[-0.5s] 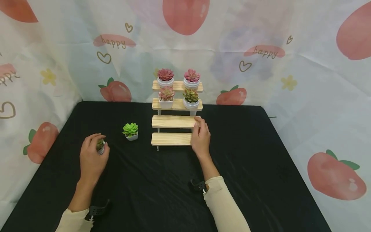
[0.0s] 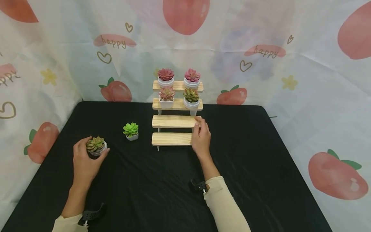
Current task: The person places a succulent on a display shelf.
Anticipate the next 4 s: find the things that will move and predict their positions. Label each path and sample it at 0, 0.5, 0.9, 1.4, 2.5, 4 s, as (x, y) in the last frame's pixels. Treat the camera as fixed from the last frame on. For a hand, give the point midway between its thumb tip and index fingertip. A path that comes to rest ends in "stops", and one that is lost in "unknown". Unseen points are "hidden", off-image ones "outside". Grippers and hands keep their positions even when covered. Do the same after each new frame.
pale green succulent in round white pot: (97, 146) (97, 146) (96, 145) (97, 146) (103, 141) (124, 129)
left hand: (107, 144) (104, 146) (104, 147) (105, 148) (111, 143) (132, 131)

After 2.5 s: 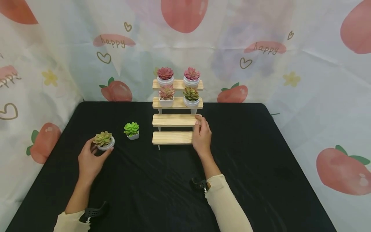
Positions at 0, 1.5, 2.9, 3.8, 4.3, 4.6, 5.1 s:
pale green succulent in round white pot: (104, 140) (124, 128) (144, 121) (156, 119) (159, 118) (162, 117) (165, 116)
left hand: (112, 143) (133, 131) (152, 123) (163, 121) (166, 119) (170, 119) (173, 118)

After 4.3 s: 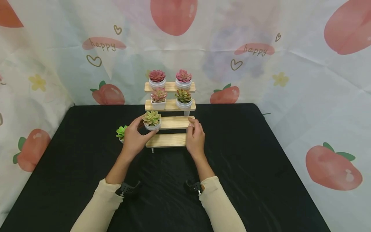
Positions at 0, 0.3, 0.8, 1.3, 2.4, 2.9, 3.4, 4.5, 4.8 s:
pale green succulent in round white pot: (152, 121) (155, 120) (158, 119) stops
left hand: (159, 122) (162, 122) (166, 121) (166, 121) (166, 121) (167, 121) (166, 121) (149, 124) (141, 125)

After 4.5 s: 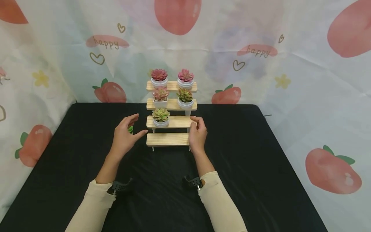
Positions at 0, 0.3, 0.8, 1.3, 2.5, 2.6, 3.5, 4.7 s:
bright green succulent in square white pot: (129, 131) (129, 131) (129, 131) (126, 131) (126, 132) (126, 132) (128, 132) (138, 135)
left hand: (150, 123) (143, 123) (132, 128) (130, 131) (133, 134) (133, 133) (135, 133) (147, 137)

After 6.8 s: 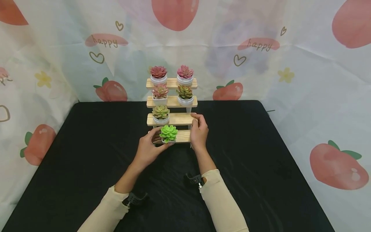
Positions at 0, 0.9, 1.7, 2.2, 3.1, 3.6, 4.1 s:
bright green succulent in square white pot: (169, 135) (179, 128) (184, 121) (186, 118) (185, 115) stops
left hand: (176, 136) (186, 128) (190, 122) (191, 119) (190, 115) (190, 115) (189, 120)

